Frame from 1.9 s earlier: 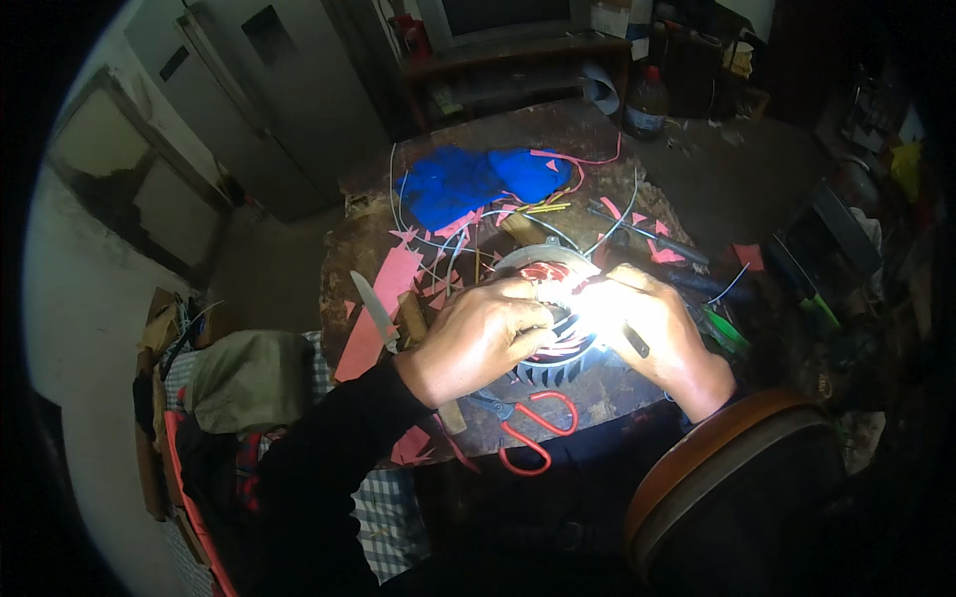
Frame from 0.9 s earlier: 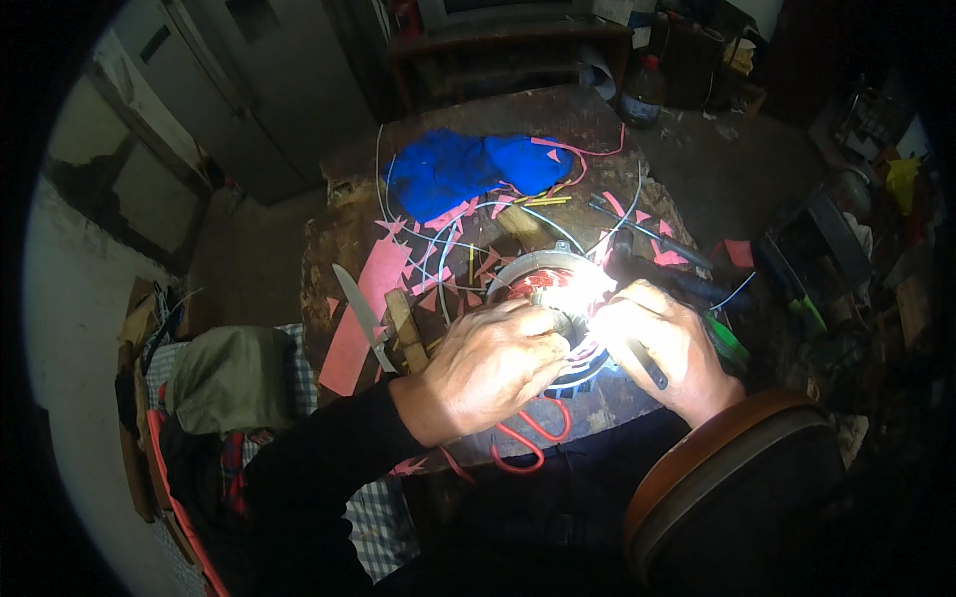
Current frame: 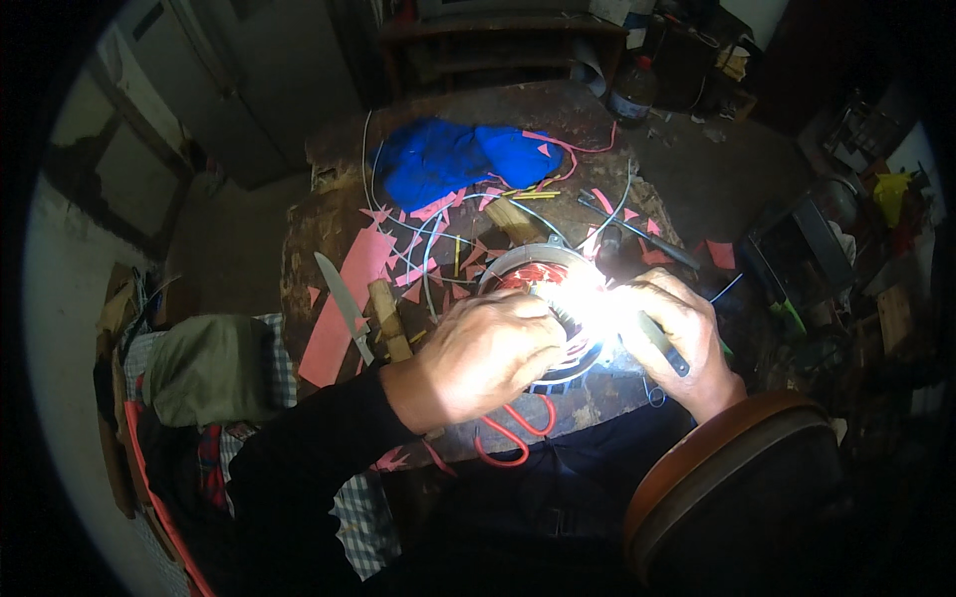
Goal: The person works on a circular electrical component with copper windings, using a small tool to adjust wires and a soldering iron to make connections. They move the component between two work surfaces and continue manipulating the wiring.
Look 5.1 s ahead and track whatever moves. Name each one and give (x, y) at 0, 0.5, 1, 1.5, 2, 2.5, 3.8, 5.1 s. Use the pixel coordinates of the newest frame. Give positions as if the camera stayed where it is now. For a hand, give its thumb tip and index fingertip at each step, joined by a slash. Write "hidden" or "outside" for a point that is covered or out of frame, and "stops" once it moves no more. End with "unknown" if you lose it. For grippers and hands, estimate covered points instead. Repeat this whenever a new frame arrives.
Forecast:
flat metal scraper blade: (662, 343) (637, 307) (635, 298) (676, 331) (723, 353) (697, 310) (727, 299) (684, 325)
left hand: (559, 355)/(560, 342) (574, 258)/(573, 248) (570, 265)/(571, 253) (591, 299)/(586, 289) (588, 326)/(596, 316) (594, 336)/(600, 326) (596, 360)/(598, 356) (599, 365)/(602, 367)
right hand: (620, 326)/(613, 301) (601, 282)/(598, 254) (604, 274)/(608, 262) (644, 290)/(644, 281) (694, 316)/(658, 301) (640, 340)/(641, 321) (679, 298)/(680, 300) (632, 348)/(637, 348)

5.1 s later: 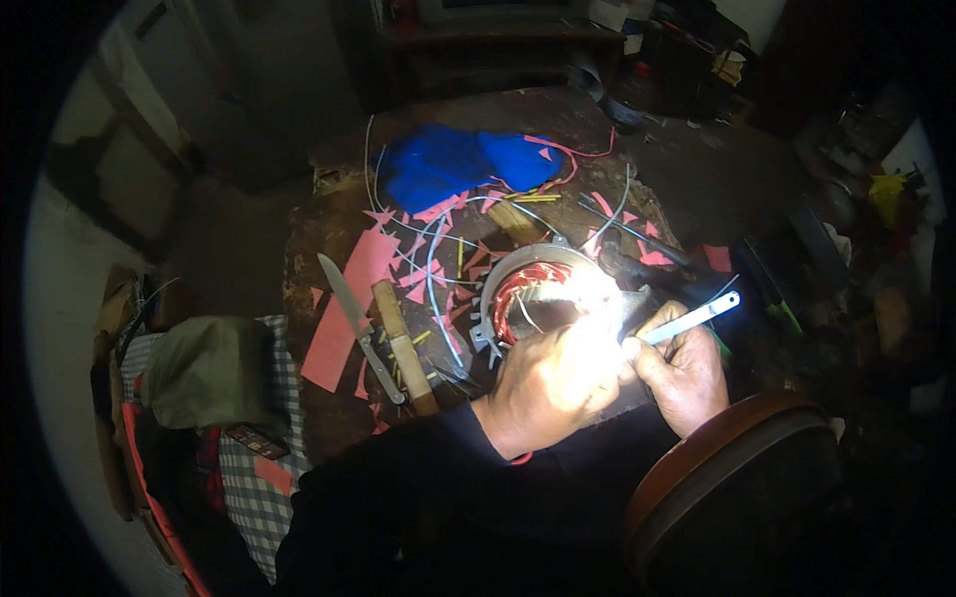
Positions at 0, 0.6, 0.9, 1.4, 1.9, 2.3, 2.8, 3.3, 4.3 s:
flat metal scraper blade: (684, 322) (690, 334) (693, 339) (706, 315) (667, 324) (648, 346) (624, 374) (627, 380) (632, 392)
left hand: (603, 362)/(606, 363) (596, 337)/(601, 333) (593, 341)/(596, 336) (591, 338)/(593, 332) (589, 364)/(600, 351) (587, 373)/(597, 365) (590, 377)/(595, 372) stops
right hand: (634, 346)/(639, 345) (624, 335)/(636, 324) (619, 343)/(631, 331) (648, 316)/(656, 309) (692, 338)/(659, 316) (630, 376)/(616, 356) (636, 391)/(635, 353) (625, 394)/(629, 364) (635, 374)/(644, 374)

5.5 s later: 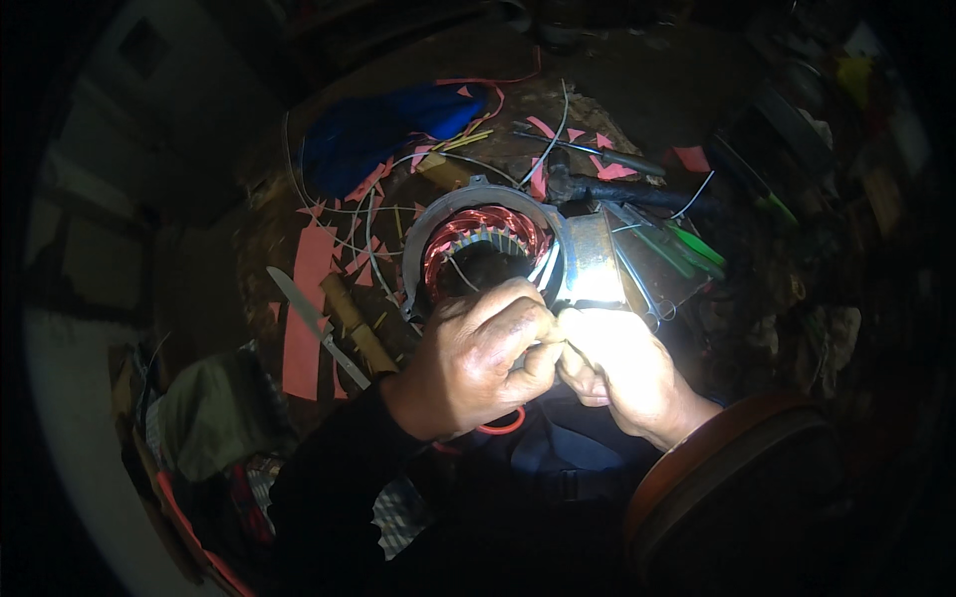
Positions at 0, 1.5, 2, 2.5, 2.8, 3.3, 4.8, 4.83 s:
flat metal scraper blade: hidden hidden (582, 326) (588, 338) (589, 330) hidden (640, 309) (634, 306)
left hand: (547, 337)/(548, 334) (544, 347)/(551, 341) (548, 345)/(552, 344) (551, 342)/(555, 340) (552, 342)/(556, 340) (550, 343)/(554, 335) (447, 237)/(468, 219) (438, 226)/(457, 207)
right hand: (576, 318)/(570, 369) (571, 364)/(585, 337) (593, 358)/(603, 329) (585, 359)/(596, 315) (597, 348)/(615, 319) (574, 359)/(576, 353) (644, 290)/(636, 274) (641, 285)/(635, 265)

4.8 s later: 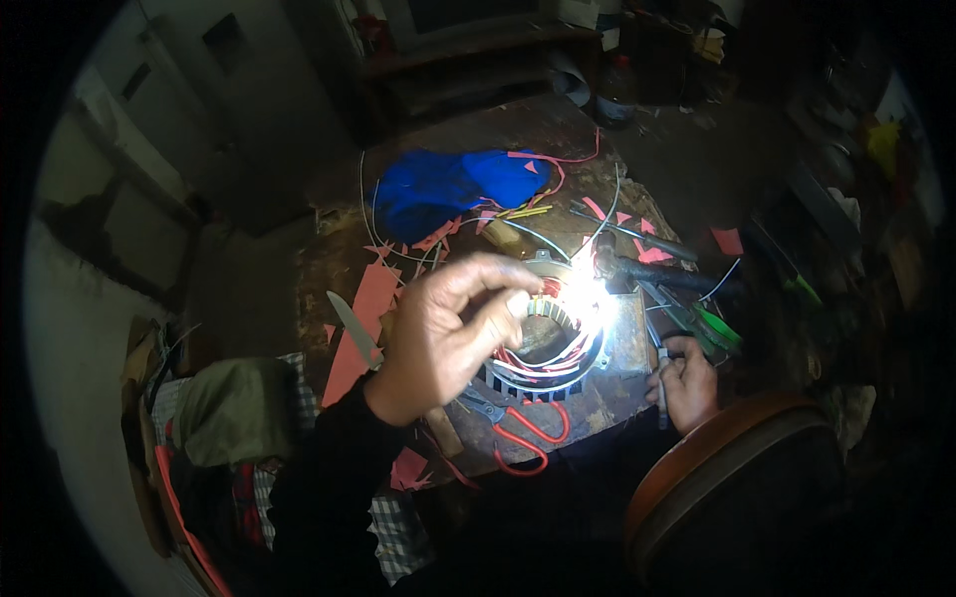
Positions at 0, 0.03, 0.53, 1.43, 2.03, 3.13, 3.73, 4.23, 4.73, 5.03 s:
red-handled scissors: (515, 422) (515, 422) (515, 422) (515, 422) (515, 422) (511, 436) (516, 445) (494, 436) stops
long white insulating sleeve: (445, 296) (445, 296) (445, 296) (445, 296) (445, 296) (458, 279) (453, 335) (429, 371) (416, 359) (422, 389)
left hand: (517, 299)/(535, 286) (511, 288)/(528, 276) (492, 276)/(501, 253) (477, 297)/(485, 284) (365, 310)/(358, 275) (453, 333)/(435, 335) (438, 386)/(445, 374) (451, 400)/(459, 405) (453, 407)/(457, 417) (439, 405)/(451, 406)
right hand: (667, 364)/(662, 349) (665, 359)/(662, 340) (633, 329)/(633, 309) (622, 303)/(632, 309) (613, 454)/(612, 432) (536, 459)/(530, 416) (502, 461)/(525, 430) (477, 442)/(505, 424) (487, 444)/(509, 423) (508, 437)/(514, 413)

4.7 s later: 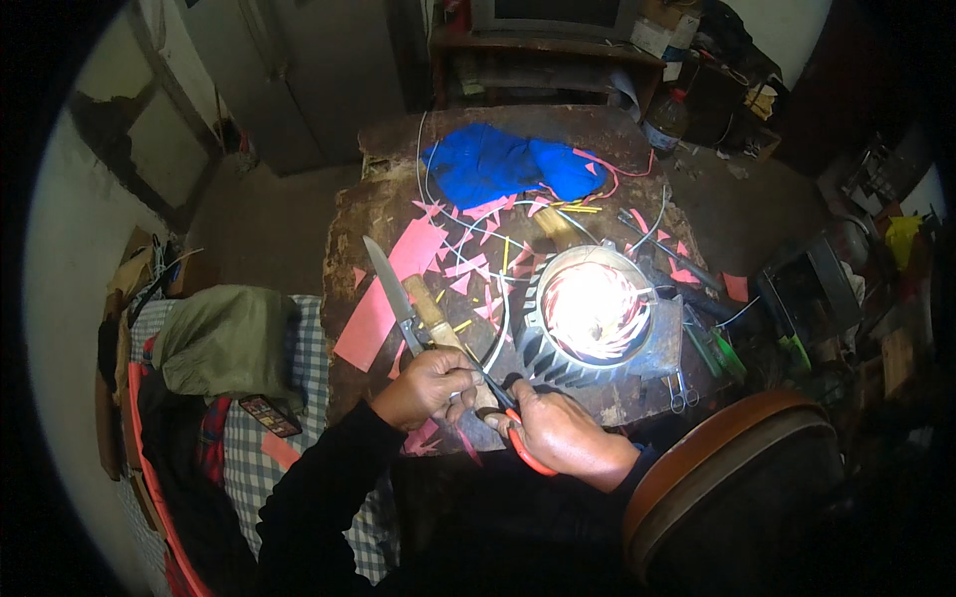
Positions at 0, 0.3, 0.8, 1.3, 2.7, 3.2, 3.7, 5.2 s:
red-handled scissors: (509, 415) (512, 412) (542, 407) stops
long white insulating sleeve: (503, 306) (508, 269) stops
short white sleeve piece: hidden (443, 397) (552, 413) (617, 372) hidden hidden (633, 249) hidden
left hand: (474, 377)/(475, 388) (464, 371)/(474, 376) (522, 415)/(521, 396) (600, 378)/(599, 356) (609, 310)/(616, 293) (589, 288)/(598, 270) (571, 287)/(577, 268) (630, 287)/(634, 279)
right hand: (501, 420)/(524, 404) (521, 418)/(530, 395) (558, 428)/(550, 405) (641, 370)/(634, 362) (651, 299)/(642, 293) (629, 271)/(629, 264) (610, 261)/(606, 258) (649, 307)/(657, 289)

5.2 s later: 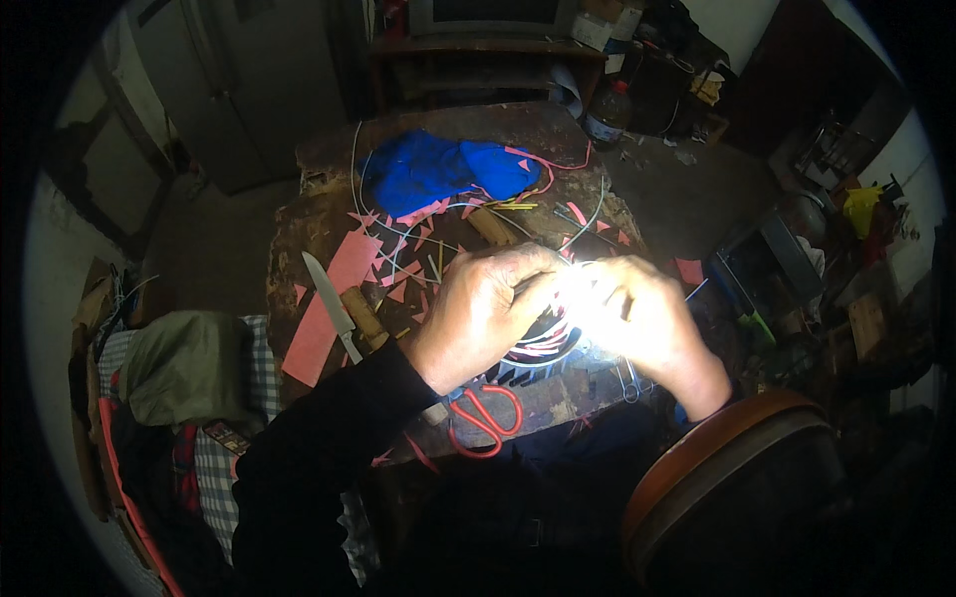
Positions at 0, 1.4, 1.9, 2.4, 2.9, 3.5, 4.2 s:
left hand: (557, 281)/(563, 272) (581, 293)/(582, 290) (585, 295)/(584, 292) (589, 301)/(580, 295) (591, 302)/(583, 297) (585, 300)/(582, 293) (594, 305)/(581, 298)
right hand: (583, 300)/(591, 280) (607, 300)/(608, 290) (607, 294)/(602, 290) (603, 304)/(597, 297) (603, 317)/(601, 306) stops

